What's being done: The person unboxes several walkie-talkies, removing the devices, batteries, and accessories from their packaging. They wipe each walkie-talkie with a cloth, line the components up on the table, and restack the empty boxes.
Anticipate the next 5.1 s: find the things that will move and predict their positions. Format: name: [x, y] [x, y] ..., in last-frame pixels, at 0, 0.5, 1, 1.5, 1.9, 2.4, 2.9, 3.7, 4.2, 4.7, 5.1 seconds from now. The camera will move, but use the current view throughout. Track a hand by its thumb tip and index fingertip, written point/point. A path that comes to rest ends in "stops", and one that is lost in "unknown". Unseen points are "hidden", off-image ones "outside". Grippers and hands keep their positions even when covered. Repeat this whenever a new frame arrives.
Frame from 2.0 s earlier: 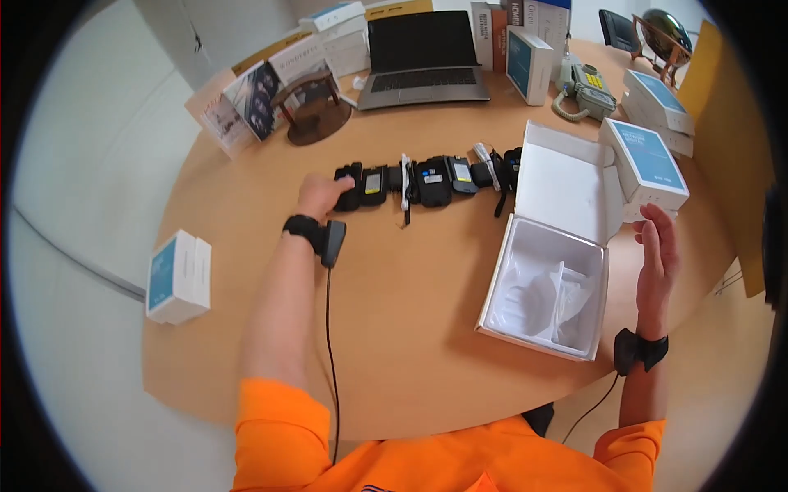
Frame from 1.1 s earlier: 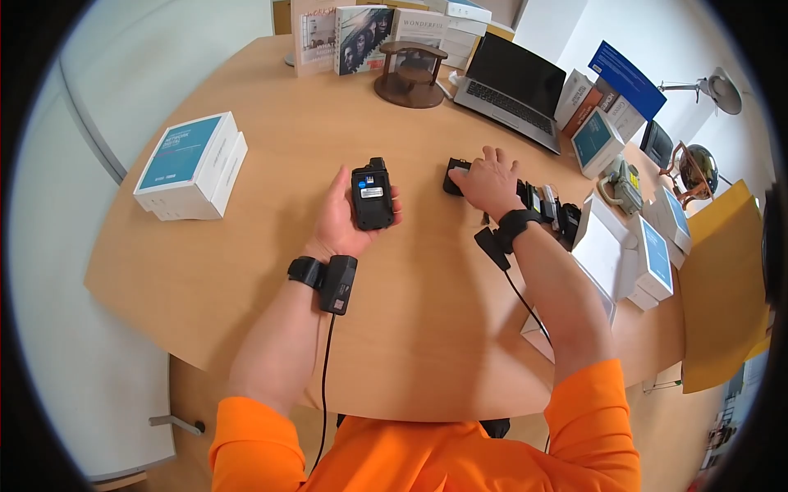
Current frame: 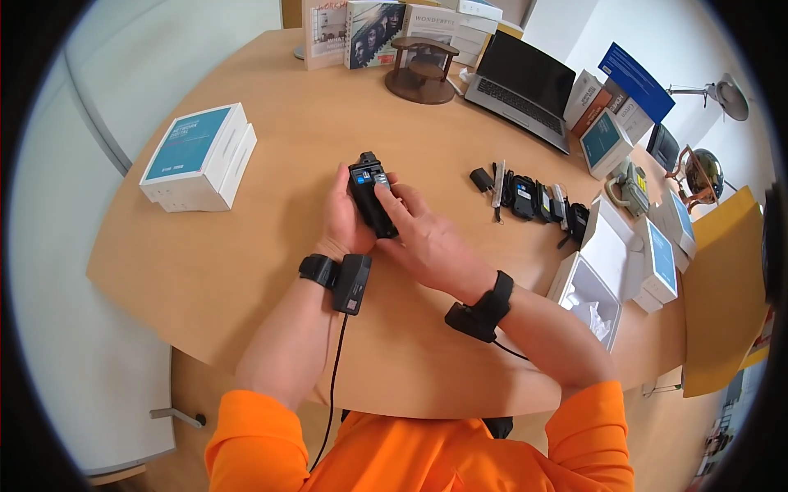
black walkie-talkie: [371, 194] [376, 190] [428, 181] [675, 330] [661, 350] [611, 332] [557, 258] [482, 282] [474, 287] [475, 286] [484, 268]
white translucent plastic sleeve: [593, 319] [593, 319] [593, 319] [593, 319] [593, 333] [536, 330] [471, 258] [405, 211] [420, 215] [451, 220] [457, 201]
left hand: [343, 163]/[382, 168] [349, 166]/[379, 164] [375, 174]/[417, 171] [539, 249]/[536, 245] [611, 324]/[611, 316] [563, 319]/[567, 295] [473, 283]/[472, 261] [398, 198]/[413, 195] [414, 205]/[428, 204] [470, 240]/[458, 219] [475, 248]/[470, 236]
right hand: [387, 243]/[385, 186] [383, 232]/[383, 176] [417, 209]/[442, 181] [688, 325]/[679, 309] [673, 348]/[663, 331] [615, 348]/[599, 310] [571, 245]/[549, 234] [499, 271]/[466, 266] [495, 274]/[455, 271] [496, 277]/[465, 264] [476, 292]/[492, 253]

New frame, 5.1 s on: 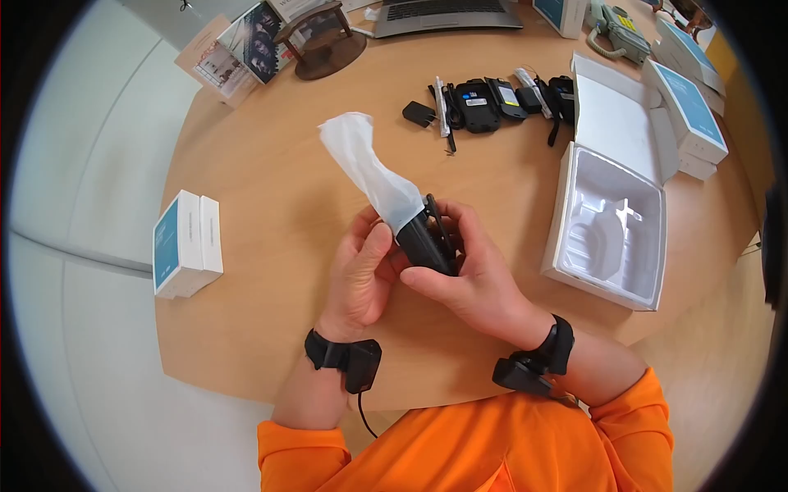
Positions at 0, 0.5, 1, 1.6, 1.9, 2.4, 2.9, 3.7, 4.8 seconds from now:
black walkie-talkie: [421, 236] [401, 254] [406, 266] [404, 263] [399, 255] [373, 245] [395, 237] [372, 226] [614, 232]
white translucent plastic sleeve: [369, 170] [374, 185] [411, 193] [414, 182] [420, 175] [336, 164] [381, 180] [366, 217] [621, 243]
left hand: [384, 226]/[399, 201] [395, 239]/[416, 214] [425, 275]/[431, 244] [425, 267]/[422, 234] [413, 249]/[415, 225] [328, 218]/[388, 205] [312, 256]/[384, 198] [407, 250]/[392, 211] [580, 294]/[637, 256]
right hand: [411, 275]/[432, 208] [436, 258]/[435, 215] [447, 242]/[445, 230] [441, 250]/[448, 242] [432, 262]/[436, 254] [401, 300]/[405, 266] [410, 279]/[400, 268] [446, 239]/[441, 207] [654, 219]/[632, 166]

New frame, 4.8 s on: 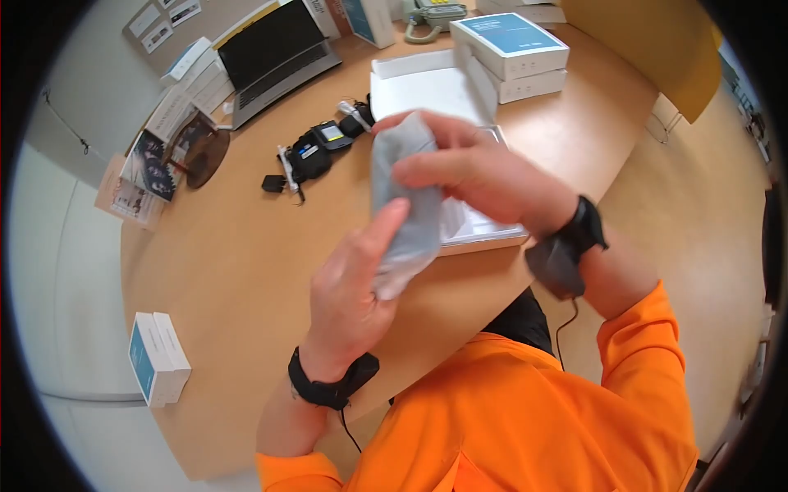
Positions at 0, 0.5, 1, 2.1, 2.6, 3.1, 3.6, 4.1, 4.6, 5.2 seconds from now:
black walkie-talkie: [408, 197] [485, 175] [491, 201] [483, 191] stops
white translucent plastic sleeve: [405, 203] [485, 178] [492, 203] [483, 193] stops
antenna in white wrapper: [287, 169] [287, 169] [287, 169] [287, 171] [296, 128] [437, 167] stops
black wrist lanyard: [299, 192] [299, 192] [299, 192] [299, 192] [299, 192] [296, 189] [293, 187] [320, 63] [457, 125] [410, 101]
left hand: [392, 262]/[398, 207] [471, 231]/[486, 216] [487, 249]/[489, 236] [283, 175]/[280, 183] [301, 145]/[306, 153] [319, 143]/[324, 139] [282, 172]/[276, 182] [326, 83]/[324, 81] [439, 127]/[431, 126] [395, 107]/[392, 98]
right hand: [400, 169]/[377, 141] [492, 171]/[462, 136] [490, 174]/[479, 162] [476, 67]/[449, 80] [473, 80]/[452, 87] stops

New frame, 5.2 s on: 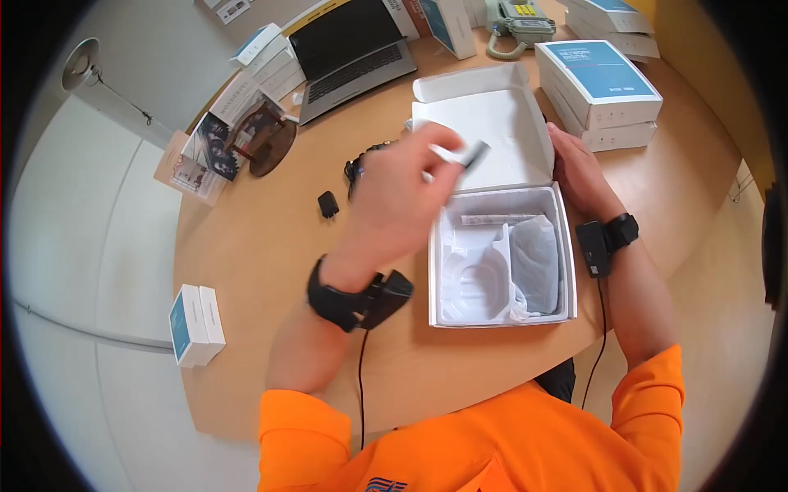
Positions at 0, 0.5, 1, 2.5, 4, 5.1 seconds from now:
black wrist lanyard: [472, 157] [439, 160] [526, 204] hidden hidden hidden
coiled black USB cable: [352, 173] [352, 173] [352, 173] [509, 221] [497, 225] [497, 225]
left hand: [452, 167]/[451, 151] [421, 176]/[423, 164] [497, 213]/[502, 210] [467, 224]/[477, 213] [455, 224]/[452, 225] [433, 243]/[451, 237]

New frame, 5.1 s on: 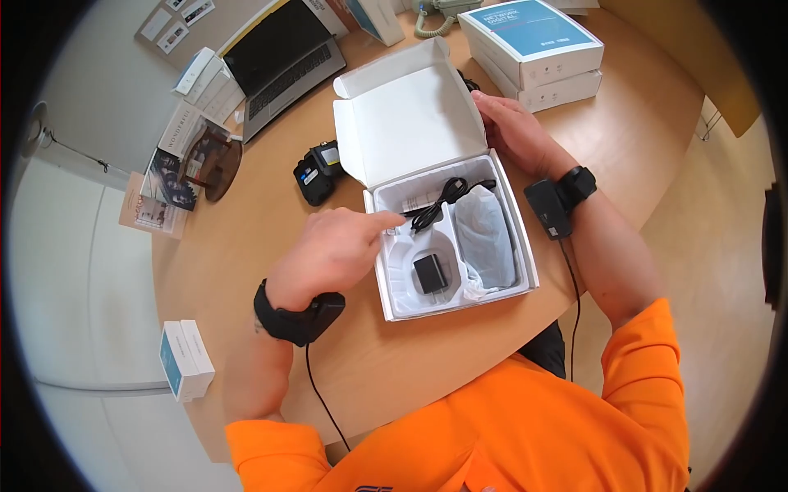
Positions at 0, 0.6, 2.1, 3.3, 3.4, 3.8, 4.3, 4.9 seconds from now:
white and teal cardboard box: [449, 231] [442, 239] [447, 248] [424, 192] [427, 188] [429, 185] [382, 251] [147, 402]
left hand: [372, 237]/[391, 226] [348, 207]/[349, 175] [392, 310]/[372, 248] [371, 248]/[321, 187] [371, 243]/[325, 185] [355, 244]/[337, 194] [311, 292]/[310, 266] [167, 404]/[174, 395]
right hand: [473, 98]/[455, 112] [490, 166]/[478, 131] [518, 287]/[512, 225] [525, 175]/[473, 132] [528, 164]/[477, 122] [505, 180]/[481, 102] [439, 340]/[414, 309] [574, 231]/[562, 216]

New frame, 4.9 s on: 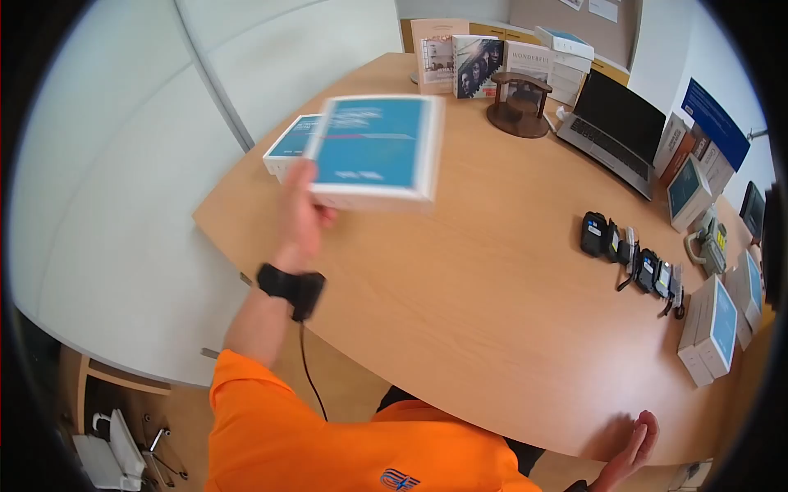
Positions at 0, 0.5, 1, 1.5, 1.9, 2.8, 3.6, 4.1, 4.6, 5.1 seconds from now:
white and teal cardboard box: [374, 150] [307, 129] stops
white and teal cardboard box: [717, 325] [717, 325] [717, 325] [717, 326] [715, 342] [638, 398] [630, 379] [624, 370] stops
black walkie-talkie: [593, 234] [593, 234] [593, 234] [593, 234] [593, 234] [593, 234] [593, 234] [593, 234] [590, 234] [552, 212]
left hand: [308, 161]/[322, 167] [257, 130]/[263, 147] [250, 130]/[265, 141] [364, 177]/[368, 155] [550, 277]/[564, 267] [625, 355]/[628, 343] [628, 361]/[631, 334] [622, 304]/[617, 294] [592, 220]/[574, 218] [541, 190]/[546, 197]
right hand: [645, 427]/[646, 415] [637, 418]/[637, 412] [632, 414]/[638, 412] [708, 377]/[735, 352] [705, 385]/[724, 369] [721, 410]/[728, 404] [696, 371]/[707, 359] [686, 390]/[688, 382] [679, 404]/[681, 394] [680, 305]/[675, 300]

